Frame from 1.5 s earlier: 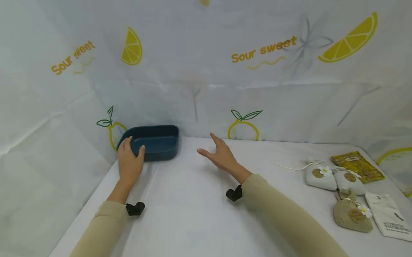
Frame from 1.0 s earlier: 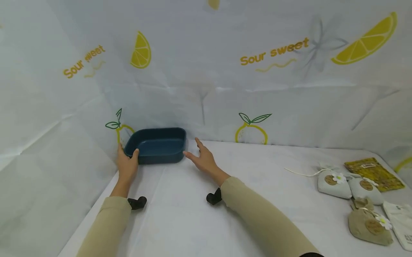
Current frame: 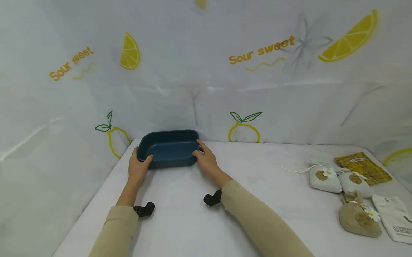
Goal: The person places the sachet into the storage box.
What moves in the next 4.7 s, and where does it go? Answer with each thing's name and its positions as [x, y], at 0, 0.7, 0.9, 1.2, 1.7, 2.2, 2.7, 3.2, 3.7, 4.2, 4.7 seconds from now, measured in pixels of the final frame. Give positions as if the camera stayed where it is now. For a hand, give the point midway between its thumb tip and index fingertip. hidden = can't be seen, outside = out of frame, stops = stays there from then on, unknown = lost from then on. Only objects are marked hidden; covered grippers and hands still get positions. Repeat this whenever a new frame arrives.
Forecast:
dark teal storage box: [169, 148] [204, 148] [214, 148] [227, 147] [243, 148] stops
white sachet with flower: [324, 179] [324, 179] [324, 179] [324, 179] [324, 179] [324, 179] [324, 179] [324, 179] [324, 179] [324, 179] [316, 169]
left hand: [147, 151] [186, 149] [197, 147] [211, 146] [225, 146] stops
right hand: [200, 146] [238, 146] [249, 147] [265, 147] [281, 148] [282, 148] [303, 153] [311, 155] [307, 156] [302, 167] [306, 168]

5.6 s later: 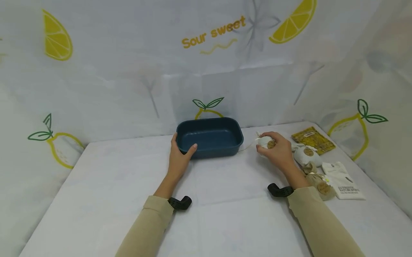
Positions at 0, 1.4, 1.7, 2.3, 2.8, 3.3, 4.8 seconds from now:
white sachet with flower: [267, 143] [223, 127] [220, 132] [220, 134] [219, 136] [224, 139] [224, 139]
right hand: [265, 141] [225, 128] [221, 133] [221, 136] [220, 137] [230, 129] [308, 181]

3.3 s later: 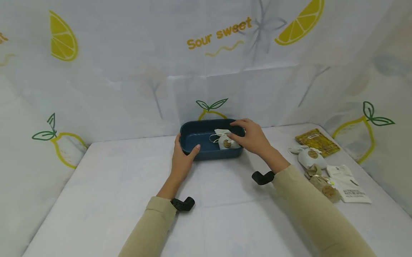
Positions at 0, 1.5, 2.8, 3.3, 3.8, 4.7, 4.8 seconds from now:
brown burlap sachet: [325, 187] [320, 188] [310, 172] [272, 148] [238, 131] [213, 134] [211, 134]
right hand: [234, 131] [313, 184] [306, 171] [268, 147] [234, 130] [210, 133] [208, 136]

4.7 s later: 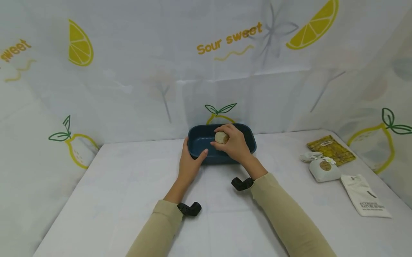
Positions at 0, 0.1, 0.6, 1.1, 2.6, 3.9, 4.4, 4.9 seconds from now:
white sachet with flower: [324, 169] [324, 169] [324, 169] [324, 169] [324, 169] [321, 166] [313, 160] [297, 154]
brown burlap sachet: [221, 138] [219, 139] [217, 144] [219, 147] stops
right hand: [218, 138] [216, 140] [214, 146] [219, 144] [312, 150] [319, 167] [311, 161] [296, 156]

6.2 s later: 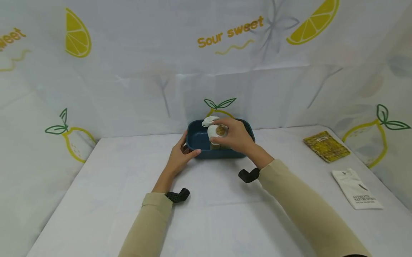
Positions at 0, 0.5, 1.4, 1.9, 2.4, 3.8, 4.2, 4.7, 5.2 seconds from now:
white sachet with flower: [216, 131] [202, 133] [200, 138] [200, 141] stops
yellow patterned sachet packet: [326, 146] [326, 146] [326, 146] [326, 146] [326, 146] [326, 146] [321, 142] stops
right hand: [216, 132] [202, 133] [201, 139] [207, 138] [240, 131] [324, 123] [330, 132] [330, 140] [328, 141]

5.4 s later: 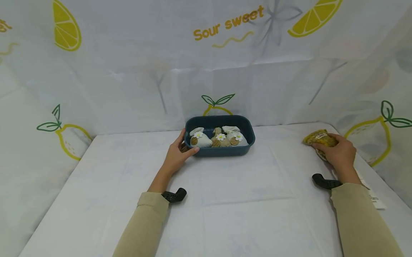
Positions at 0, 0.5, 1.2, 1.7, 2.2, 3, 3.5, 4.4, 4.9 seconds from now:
yellow patterned sachet packet: [321, 139] [316, 136] [294, 124] [256, 117] [221, 120] [208, 131] [211, 130] stops
right hand: [329, 138] [324, 132] [299, 121] [259, 115] [224, 119] [211, 129] [218, 126] [320, 151] [350, 170]

